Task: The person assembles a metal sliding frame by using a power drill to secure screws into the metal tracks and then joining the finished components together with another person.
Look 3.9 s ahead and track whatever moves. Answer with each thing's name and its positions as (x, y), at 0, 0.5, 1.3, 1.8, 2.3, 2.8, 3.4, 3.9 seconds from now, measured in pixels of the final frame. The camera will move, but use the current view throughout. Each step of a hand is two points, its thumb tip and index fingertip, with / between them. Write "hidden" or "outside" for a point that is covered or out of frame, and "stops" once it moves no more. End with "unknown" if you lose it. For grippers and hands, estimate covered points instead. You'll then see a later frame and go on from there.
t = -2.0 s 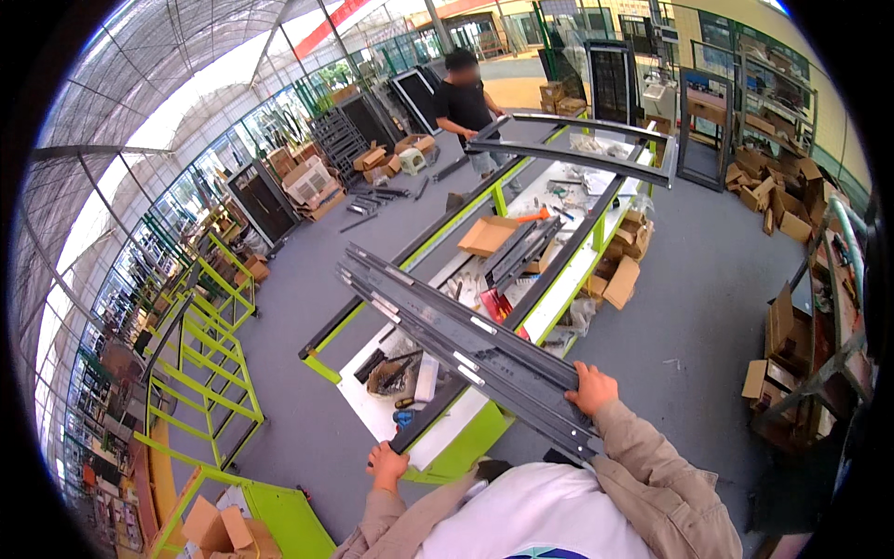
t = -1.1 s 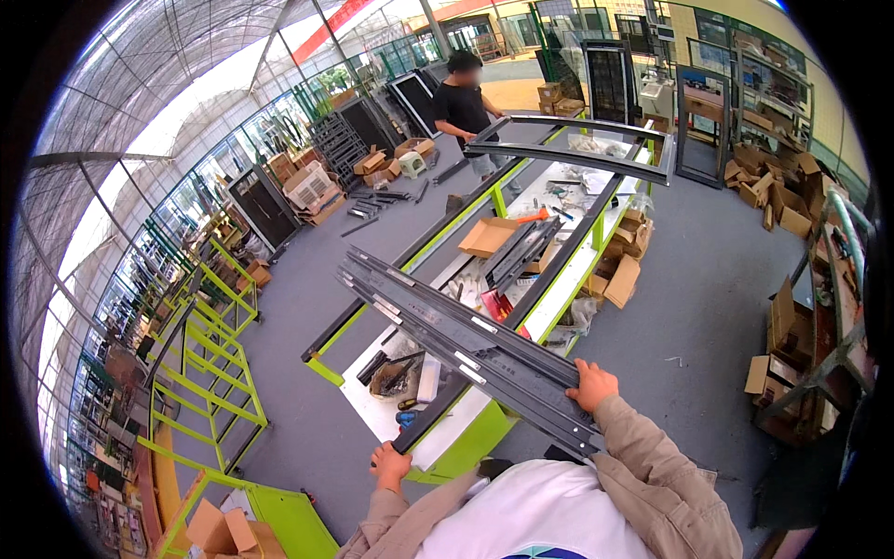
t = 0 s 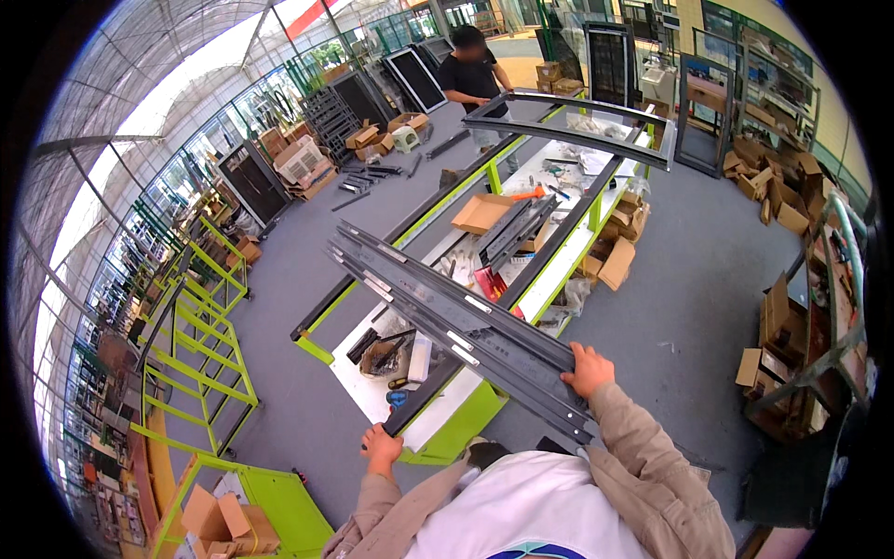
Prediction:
left hand: (402, 441)/(381, 427) (403, 440)/(381, 426) (404, 438)/(381, 421) (499, 491)/(497, 478) (667, 473)/(656, 474) (718, 407)/(704, 413) (691, 305)/(685, 305) (614, 303)/(605, 308)
right hand: (563, 378)/(574, 346) (562, 378)/(573, 348) (567, 358)/(585, 318) (617, 381)/(632, 335) (723, 385)/(721, 353) (771, 373)/(767, 353) (731, 305)/(723, 295) (677, 237)/(669, 229)

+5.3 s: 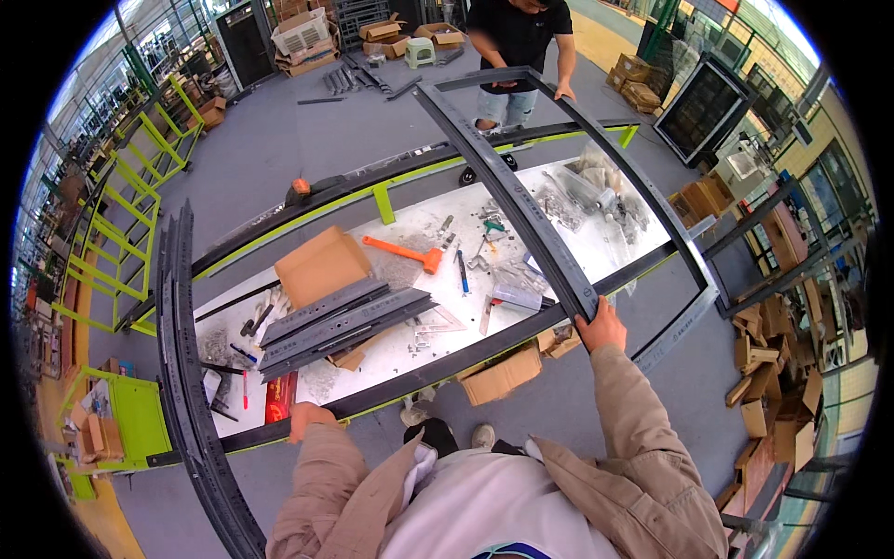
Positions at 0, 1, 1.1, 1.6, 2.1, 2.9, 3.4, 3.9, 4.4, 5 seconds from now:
dark gray rectangular metal frame: (580, 203) (581, 204) (588, 207) (586, 210) (583, 205) (575, 202) (570, 186) stops
left hand: (317, 420)/(310, 419) (321, 413)/(318, 415) (319, 410)/(317, 412) (316, 410)/(314, 414) (321, 412)/(317, 415) (300, 411)/(294, 420) stops

